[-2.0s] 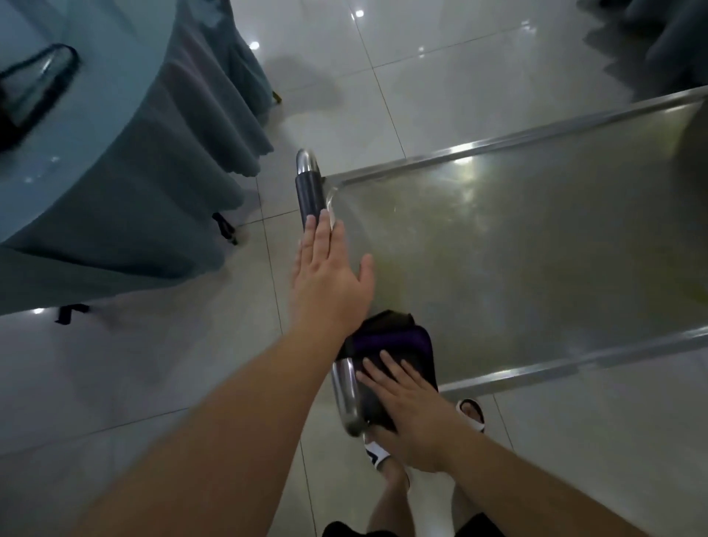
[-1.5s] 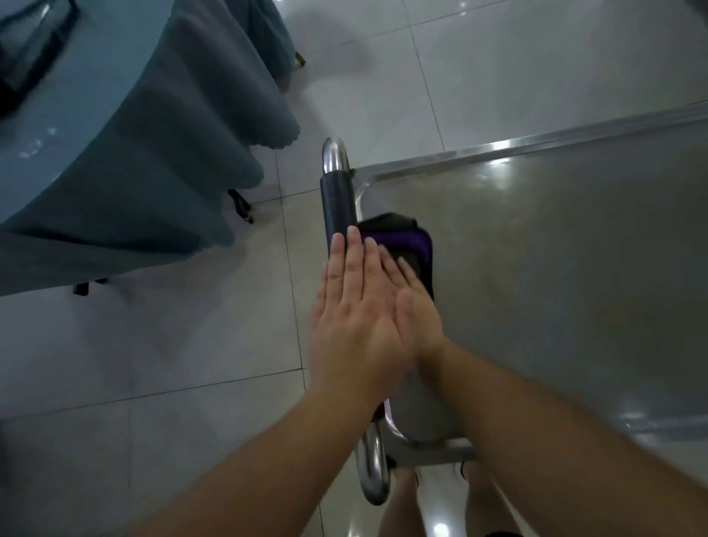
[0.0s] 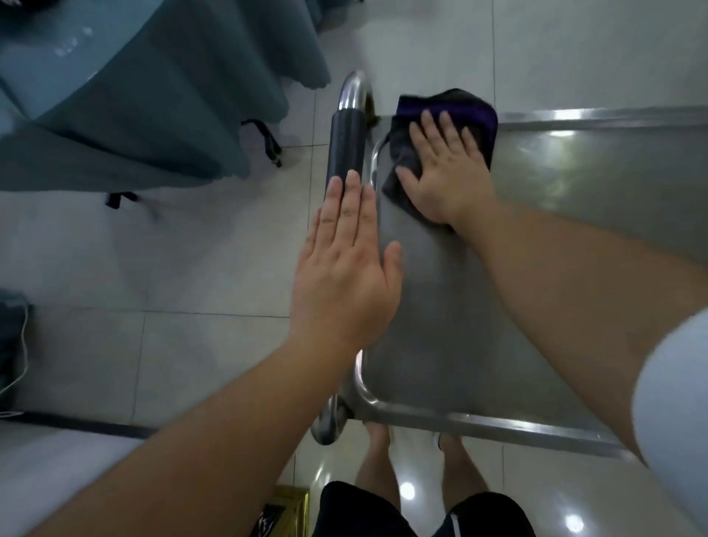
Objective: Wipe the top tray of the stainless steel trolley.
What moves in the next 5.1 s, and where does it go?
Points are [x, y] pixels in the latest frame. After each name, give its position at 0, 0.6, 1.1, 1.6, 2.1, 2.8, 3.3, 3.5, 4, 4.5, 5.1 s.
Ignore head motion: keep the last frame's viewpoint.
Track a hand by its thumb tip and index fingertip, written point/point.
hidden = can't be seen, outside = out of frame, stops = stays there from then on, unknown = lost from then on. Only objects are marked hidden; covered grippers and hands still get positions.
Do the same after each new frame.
grey and purple cleaning cloth: [440, 150] [476, 367] [491, 179] [507, 239] [579, 274] [612, 330] [662, 192] [653, 146] outside [415, 344] [683, 322]
left hand: [390, 241]/[358, 184] [398, 245]/[365, 182] [401, 249]/[368, 192] [402, 245]/[372, 187] [396, 247]/[370, 190] [386, 252]/[371, 191] [394, 250]/[365, 192] [394, 250]/[366, 192] [390, 250]/[366, 190] [387, 246]/[365, 185] [390, 242]/[370, 184]
right hand: [400, 167]/[417, 126] [440, 402]/[453, 350] [454, 204]/[467, 163] [465, 269]/[482, 222] [539, 308]/[551, 258] [570, 363]/[584, 309] [618, 212]/[628, 168] [607, 159]/[621, 114] [665, 393]/[683, 339] [375, 380]/[394, 329] [626, 318]/[676, 292]

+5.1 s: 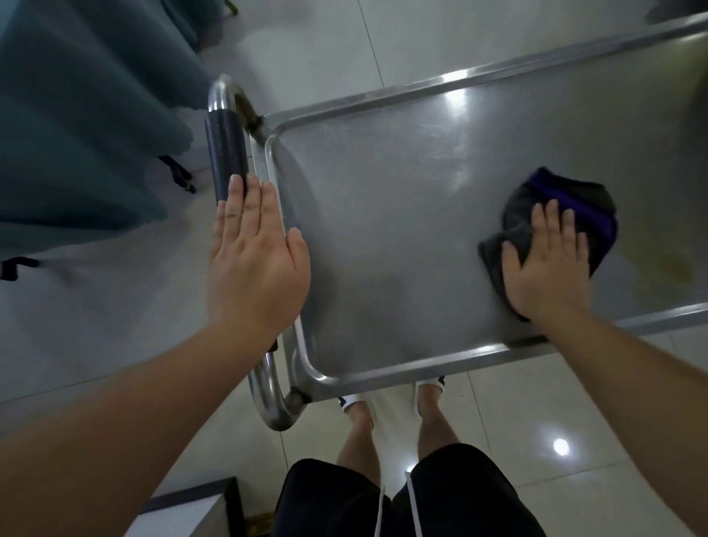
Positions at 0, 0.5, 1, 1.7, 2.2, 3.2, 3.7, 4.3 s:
grey and purple cleaning cloth: [550, 233] [323, 265] [455, 171] [512, 102] [282, 150] [301, 182] [353, 316] [514, 278]
left hand: [287, 224]/[255, 176] [291, 225]/[260, 178] [288, 221]/[260, 176] [289, 223]/[265, 183] [288, 224]/[265, 187] [285, 225]/[262, 180] [292, 224]/[277, 177] [362, 259]/[368, 214]
right hand: [510, 241]/[541, 211] [310, 321]/[292, 276] [404, 171]/[446, 153] [468, 107]/[500, 82] [259, 201]/[243, 168] [276, 231]/[268, 181] [321, 363]/[323, 316] [470, 305]/[484, 262]

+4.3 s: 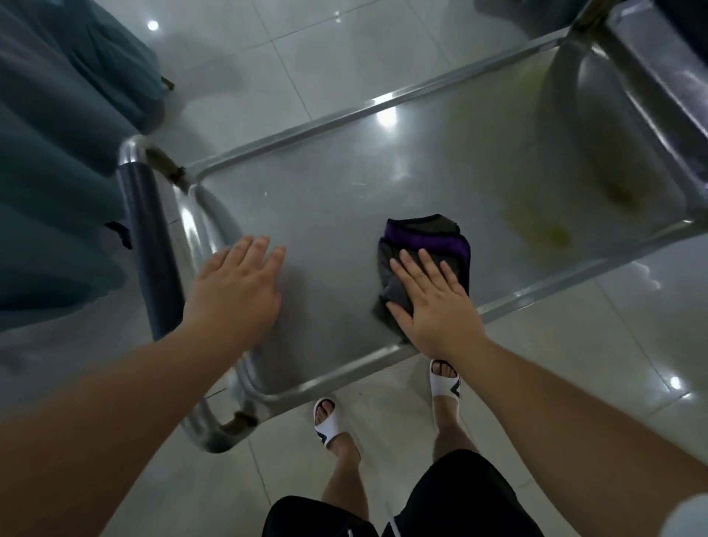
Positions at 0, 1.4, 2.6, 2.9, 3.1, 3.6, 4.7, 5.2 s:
grey and purple cleaning cloth: [424, 269] [471, 201] [532, 76] [502, 80] [357, 133] [517, 64] [638, 187] [523, 75]
left hand: [276, 273]/[277, 234] [399, 245]/[362, 231] [402, 249]/[364, 233] [400, 250]/[363, 234] [400, 250]/[363, 232] [405, 251]/[364, 235] stops
right hand: [392, 300]/[398, 261] [447, 239]/[443, 201] [506, 99]/[506, 69] [462, 91]/[484, 67] [348, 164]/[330, 135] [492, 66]/[497, 41] [600, 203]/[622, 174] [495, 79]/[503, 52]

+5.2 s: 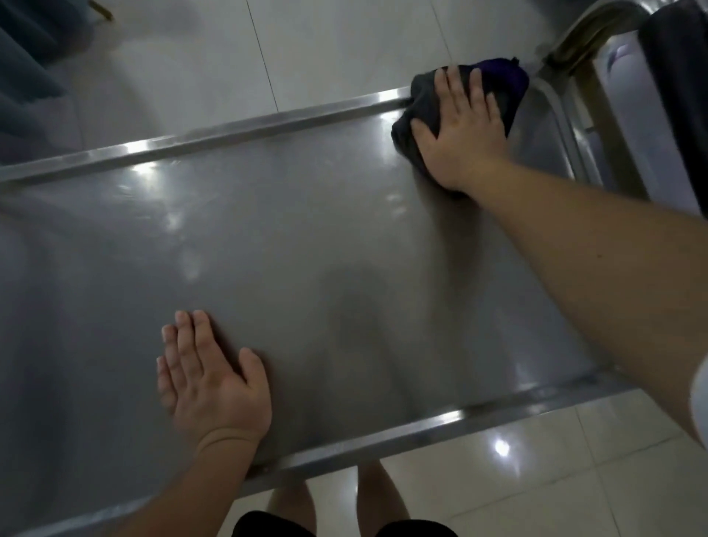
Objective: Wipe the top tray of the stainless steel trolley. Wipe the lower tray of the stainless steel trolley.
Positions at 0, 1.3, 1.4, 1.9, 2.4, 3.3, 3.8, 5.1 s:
grey and purple cleaning cloth: [459, 120] [390, 304] [396, 360] [282, 144] [302, 346] [200, 287] [218, 426] outside
left hand: [242, 353]/[189, 317] [240, 351]/[189, 316] [239, 354]/[190, 319] [236, 347]/[182, 312] [89, 348]/[66, 307] [96, 348]/[69, 306] [84, 352]/[66, 307] outside
right hand: [416, 120]/[442, 79] [355, 362]/[364, 299] [367, 424]/[370, 359] [240, 173]/[258, 120] [269, 405]/[281, 341] [161, 343]/[183, 279] [190, 524]/[200, 429] outside

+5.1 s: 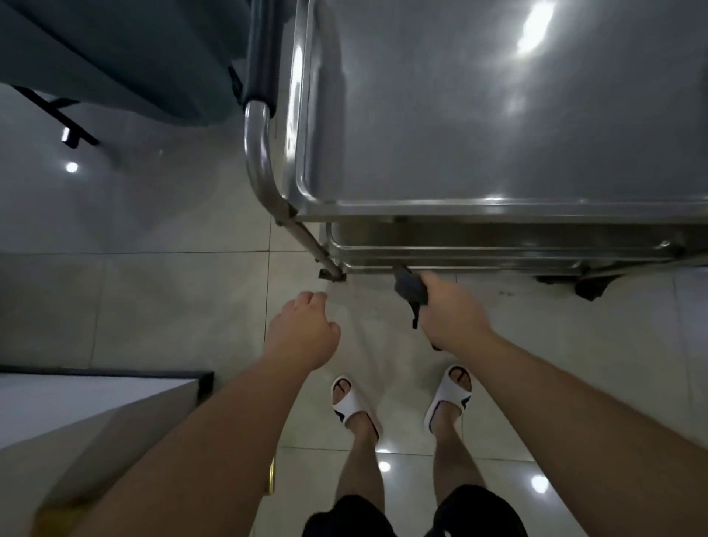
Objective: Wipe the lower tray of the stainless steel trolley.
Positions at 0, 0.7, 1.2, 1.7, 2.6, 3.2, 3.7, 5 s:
grey and purple cleaning cloth: [413, 292] [338, 220] [340, 229] [465, 228] [373, 186] [349, 196] [343, 223] [508, 250]
left hand: [330, 319]/[323, 292] [318, 238]/[307, 231] [312, 220]/[317, 239] [314, 224]/[313, 235] [315, 227]/[313, 245] [316, 232]/[315, 246] [316, 230]/[319, 244] [437, 268]/[439, 249]
right hand: [420, 302]/[415, 287] [349, 214]/[345, 206] [318, 251]/[309, 225] [442, 223]/[462, 204] [351, 186]/[368, 164] [335, 207]/[333, 181] [324, 238]/[319, 212] [489, 264]/[495, 236]

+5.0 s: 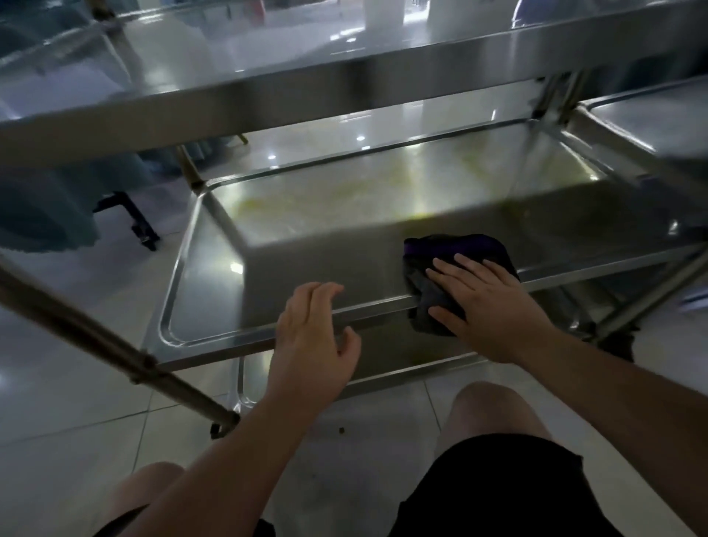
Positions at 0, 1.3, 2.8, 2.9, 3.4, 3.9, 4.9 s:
grey and purple cleaning cloth: [456, 277] [632, 197] [568, 206] [505, 221] [507, 210] [525, 213] [361, 242]
left hand: [347, 329]/[339, 290] [528, 341]/[514, 270] [532, 337]/[517, 261] [520, 313]/[508, 270] [286, 278]/[275, 278] [286, 281]/[277, 276] [217, 294]/[209, 282]
right hand: [434, 304]/[431, 267] [590, 189]/[606, 172] [522, 203]/[538, 184] [471, 228]/[475, 203] [464, 205]/[486, 188] [482, 208]/[503, 192] [320, 243]/[346, 219]

